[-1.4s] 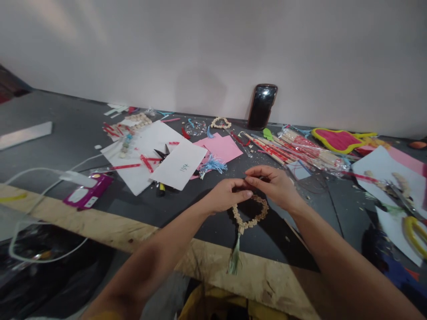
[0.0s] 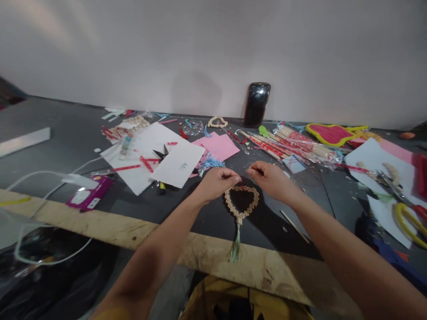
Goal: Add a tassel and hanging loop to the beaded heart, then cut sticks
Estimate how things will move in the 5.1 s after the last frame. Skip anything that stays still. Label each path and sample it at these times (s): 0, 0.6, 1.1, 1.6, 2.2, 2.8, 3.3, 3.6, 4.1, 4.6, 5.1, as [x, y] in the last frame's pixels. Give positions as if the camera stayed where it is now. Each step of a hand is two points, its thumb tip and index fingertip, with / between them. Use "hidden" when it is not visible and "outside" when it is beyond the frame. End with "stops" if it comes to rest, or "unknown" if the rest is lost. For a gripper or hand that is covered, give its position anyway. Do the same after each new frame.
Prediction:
right hand: [248, 171]/[250, 177] [243, 185]/[240, 186] [246, 178]/[240, 179] [243, 175]/[240, 174] [242, 178]/[237, 179] [242, 179]/[237, 174] [245, 180]/[242, 182] [242, 183]/[240, 185] [244, 179]/[238, 178] stops

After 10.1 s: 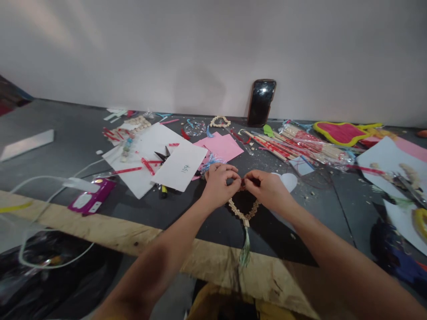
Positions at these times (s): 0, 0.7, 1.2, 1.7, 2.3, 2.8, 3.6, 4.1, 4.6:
beaded heart with green tassel and red loop: [244, 204] [244, 204] [244, 204] [244, 203] [245, 204] [248, 204] [248, 203] [251, 200] [276, 157]
short wooden stick: hidden [299, 229] [299, 229] [299, 229] [307, 237] [285, 199] [268, 194] [272, 186] [359, 146]
left hand: [238, 180]/[240, 182] [241, 184]/[241, 186] [242, 182]/[241, 184] [239, 180]/[240, 181] [243, 181]/[243, 184] [249, 180]/[248, 183] [250, 179]/[249, 180] [248, 170]/[246, 165] [234, 154]/[236, 151]
right hand: [248, 181]/[244, 185] [252, 178]/[248, 179] [247, 180]/[244, 181] [261, 173]/[256, 169] [316, 240]/[313, 244] [289, 202]/[279, 197] [272, 199]/[266, 197] [279, 195]/[269, 189] [327, 157]/[313, 155]

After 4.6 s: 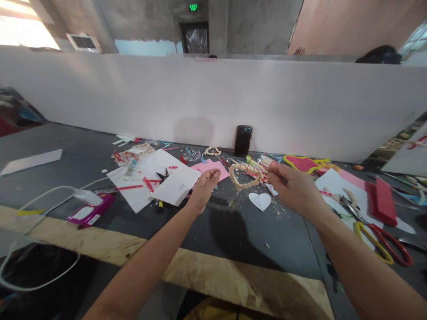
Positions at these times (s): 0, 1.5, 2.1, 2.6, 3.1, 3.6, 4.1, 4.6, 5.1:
beaded heart with green tassel and red loop: [245, 176] [278, 148] [280, 150] [281, 150] [272, 157] [268, 158] [260, 173] [260, 188] [262, 190]
short wooden stick: [262, 166] [301, 126] [300, 131] [302, 126] [295, 134] [293, 139] [277, 174] [270, 212] [270, 212]
left hand: [218, 174]/[221, 172] [278, 143]/[273, 140] [279, 143]/[278, 145] [279, 144]/[278, 139] [289, 138]/[284, 142] [284, 138]/[279, 144] [271, 155]/[268, 157] [271, 171]/[270, 176] [273, 175]/[274, 179]
right hand: [271, 176]/[266, 175] [310, 138]/[302, 139] [309, 142]/[300, 143] [313, 137]/[302, 139] [306, 143]/[296, 145] [306, 148]/[296, 151] [289, 178]/[280, 175] [269, 165]/[269, 171] [271, 163]/[271, 171]

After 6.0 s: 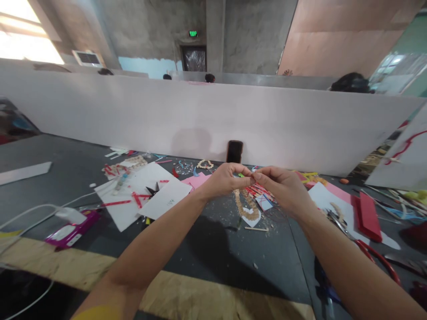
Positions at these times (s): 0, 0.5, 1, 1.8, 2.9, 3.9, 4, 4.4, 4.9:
beaded heart with green tassel and red loop: [248, 204] [247, 198] [245, 200] [244, 200] [244, 184] [250, 180] [250, 179] [248, 180] [253, 177]
left hand: [257, 180]/[254, 182] [255, 176]/[252, 178] [244, 177]/[250, 173] [245, 176]/[247, 178] [249, 161]/[249, 156] [245, 179]/[248, 167] [247, 178]/[249, 170] [248, 172]/[248, 172] [248, 165]/[250, 166]
right hand: [255, 173]/[253, 177] [248, 193]/[248, 203] [245, 198]/[245, 208] [243, 198]/[246, 209] [245, 168]/[243, 168] [252, 160]/[251, 164] [253, 159]/[252, 163] [253, 160]/[253, 165] [255, 156]/[257, 161]

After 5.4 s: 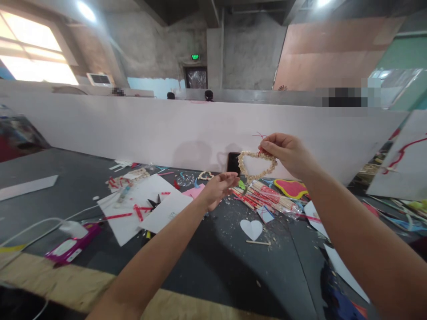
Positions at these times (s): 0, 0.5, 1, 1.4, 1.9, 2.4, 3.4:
beaded heart with green tassel and red loop: [257, 164] [261, 161] [258, 164] [254, 167] [250, 169] [245, 165] [257, 176]
left hand: [235, 175]/[237, 175] [233, 201]/[232, 199] [232, 184]/[230, 176] [242, 157]/[247, 159] [241, 155]/[245, 160] [239, 154]/[244, 159] [231, 163]/[230, 160]
right hand: [261, 143]/[262, 148] [264, 140]/[264, 143] [260, 144]/[261, 146] [257, 147]/[257, 150] [255, 148]/[255, 153] [251, 149]/[250, 154] [256, 159]/[257, 162]

